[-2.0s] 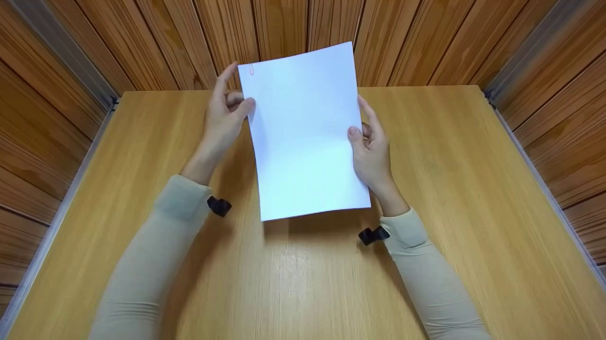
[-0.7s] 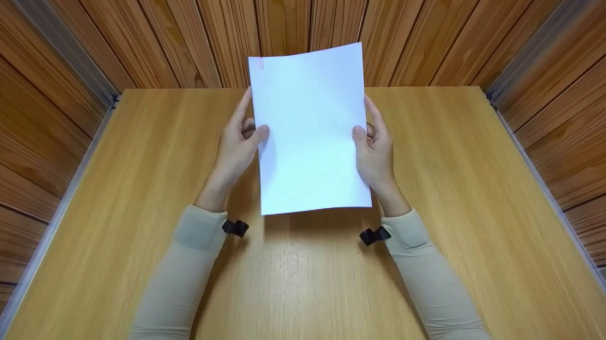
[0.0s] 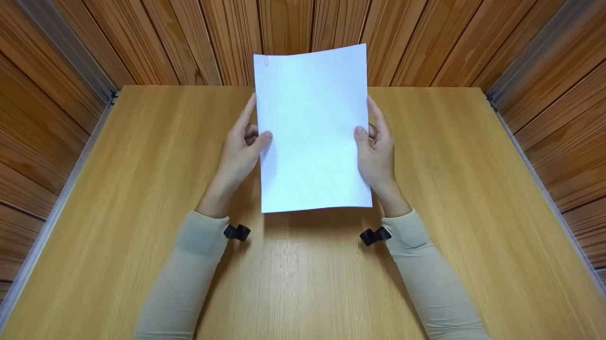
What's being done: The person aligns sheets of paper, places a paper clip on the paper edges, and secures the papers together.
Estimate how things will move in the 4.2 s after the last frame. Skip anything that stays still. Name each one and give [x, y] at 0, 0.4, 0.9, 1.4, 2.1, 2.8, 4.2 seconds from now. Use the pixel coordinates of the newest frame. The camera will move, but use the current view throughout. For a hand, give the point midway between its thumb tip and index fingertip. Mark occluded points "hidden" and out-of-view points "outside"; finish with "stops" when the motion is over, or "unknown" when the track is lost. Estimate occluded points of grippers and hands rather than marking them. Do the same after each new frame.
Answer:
white paper sheets with pink paper clip: [313, 130] [313, 131] [309, 132] [308, 134] [306, 136] [308, 140] [310, 152]
left hand: [267, 114] [268, 115] [265, 114] [265, 116] [265, 120] [268, 125] [272, 136]
right hand: [367, 114] [367, 114] [362, 115] [360, 117] [358, 120] [359, 124] [355, 134]

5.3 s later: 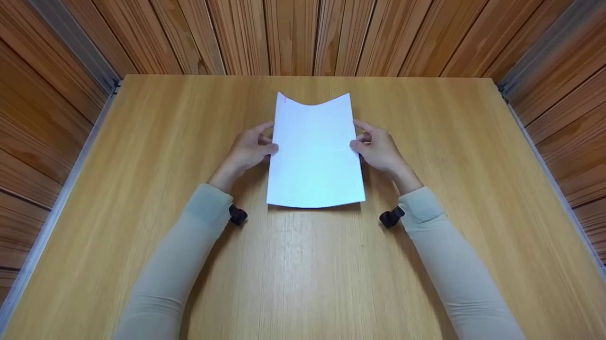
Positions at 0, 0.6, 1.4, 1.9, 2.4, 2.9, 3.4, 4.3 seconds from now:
right hand: [356, 131] [356, 134] [355, 137] [354, 138] [353, 146] [354, 148] [353, 142] [354, 139]

